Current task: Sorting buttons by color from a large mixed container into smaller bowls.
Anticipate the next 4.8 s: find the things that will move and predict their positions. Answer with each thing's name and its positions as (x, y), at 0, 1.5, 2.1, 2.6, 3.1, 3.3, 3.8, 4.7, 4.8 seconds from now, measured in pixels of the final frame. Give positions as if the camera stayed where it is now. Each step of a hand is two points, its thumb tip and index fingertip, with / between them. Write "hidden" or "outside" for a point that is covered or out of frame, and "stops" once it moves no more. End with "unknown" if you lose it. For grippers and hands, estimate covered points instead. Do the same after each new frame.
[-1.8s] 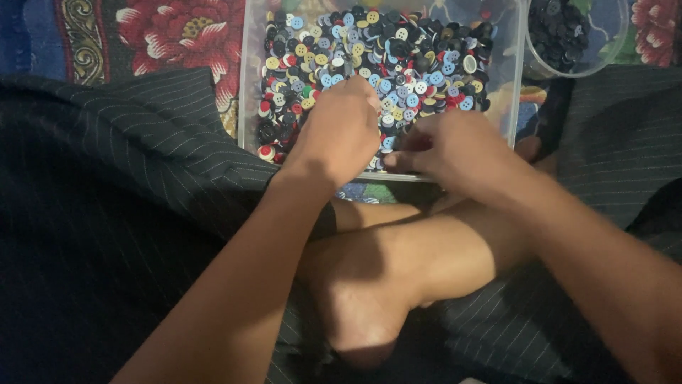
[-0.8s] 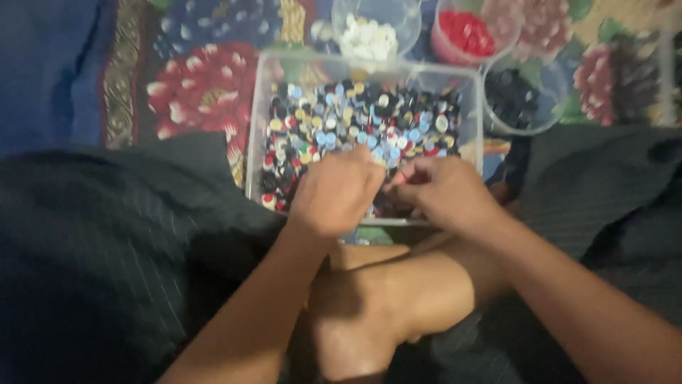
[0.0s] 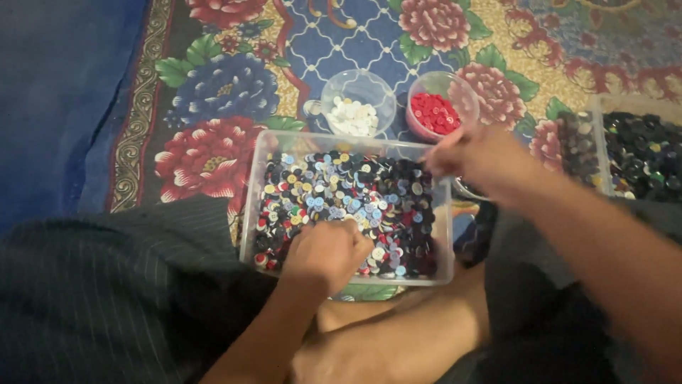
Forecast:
left hand: (357, 235)/(351, 246) (460, 104)/(465, 76) (361, 215)/(373, 195) (352, 241)/(353, 232) (348, 230)/(343, 207) (346, 226)/(342, 213) (347, 228)/(341, 217) (350, 233)/(343, 225) (349, 233)/(343, 224)
right hand: (434, 156)/(429, 158) (466, 162)/(457, 151) (425, 216)/(411, 203) (404, 228)/(394, 221) (431, 133)/(439, 121) (432, 127)/(439, 123) (448, 126)/(452, 122) (499, 172)/(496, 161) (497, 172)/(495, 161)

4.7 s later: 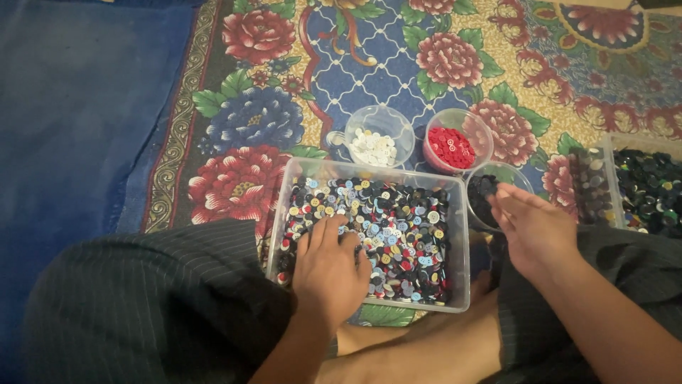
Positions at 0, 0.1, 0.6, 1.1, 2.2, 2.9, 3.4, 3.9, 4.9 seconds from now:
left hand: (362, 256)/(356, 247) (362, 255)/(356, 246) (362, 255)/(356, 247) (360, 255)/(355, 246) (355, 269)/(365, 248) (355, 260)/(362, 241) (357, 248)/(359, 230) (381, 263)/(367, 280) (372, 252)/(369, 264)
right hand: (507, 202)/(504, 191) (505, 201)/(502, 191) (508, 185)/(508, 174) (471, 159)/(475, 145) (419, 242)/(411, 220) (397, 263)/(387, 244) (413, 245)/(404, 226) (407, 249)/(386, 226) (403, 272)/(371, 258)

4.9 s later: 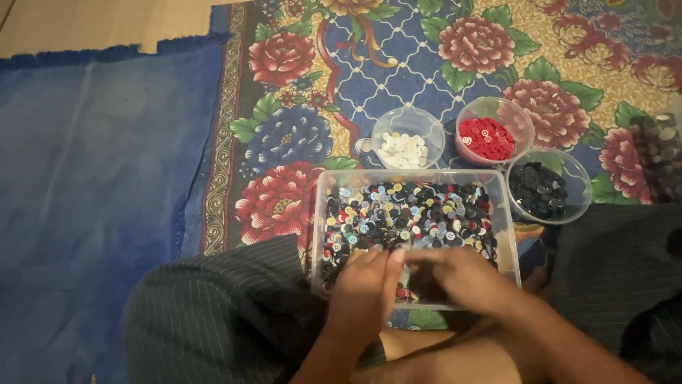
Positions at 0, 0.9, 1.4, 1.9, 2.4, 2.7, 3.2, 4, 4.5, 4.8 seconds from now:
left hand: (396, 259)/(396, 270) (421, 279)/(406, 261) (420, 287)/(419, 259) (414, 280)/(398, 268) (416, 280)/(406, 263) (417, 285)/(415, 267) (410, 279)/(391, 267) (423, 290)/(408, 277) (426, 284)/(401, 250) (428, 284)/(404, 248)
right hand: (440, 272)/(406, 259) (453, 247)/(428, 224) (455, 249)/(432, 224) (440, 258)/(427, 248) (433, 256)/(415, 253) (443, 254)/(440, 263) (452, 243)/(439, 238) (436, 266)/(423, 232) (448, 256)/(436, 227) (446, 260)/(425, 228)

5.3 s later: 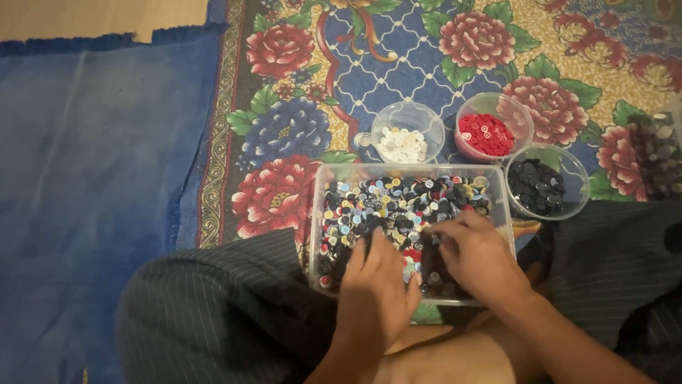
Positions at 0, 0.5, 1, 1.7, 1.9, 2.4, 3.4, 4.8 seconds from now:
left hand: (415, 278)/(398, 250) (429, 282)/(397, 240) (416, 275)/(410, 261) (408, 256)/(402, 252) (408, 253)/(408, 246) (413, 253)/(405, 246) (401, 253)/(401, 248) (417, 261)/(413, 251)
right hand: (448, 245)/(432, 231) (435, 249)/(434, 230) (433, 260)/(422, 249) (431, 268)/(418, 252) (431, 269)/(425, 251) (432, 269)/(423, 255) (442, 259)/(424, 255) (438, 260)/(437, 254)

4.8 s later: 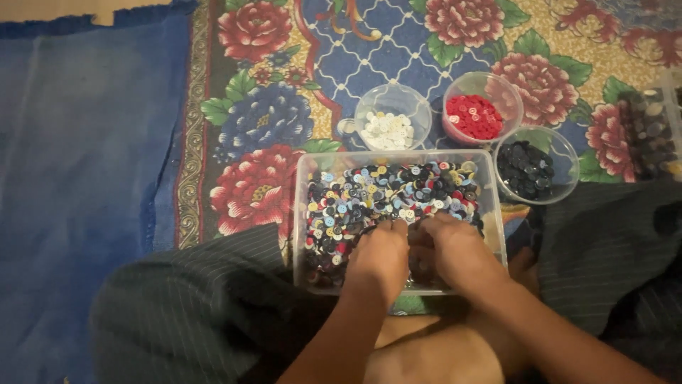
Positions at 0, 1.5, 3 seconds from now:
left hand: (402, 251)/(398, 241) (391, 249)/(392, 241) (386, 254)/(386, 251)
right hand: (424, 250)/(423, 243) (431, 250)/(419, 252) (425, 231)/(422, 230)

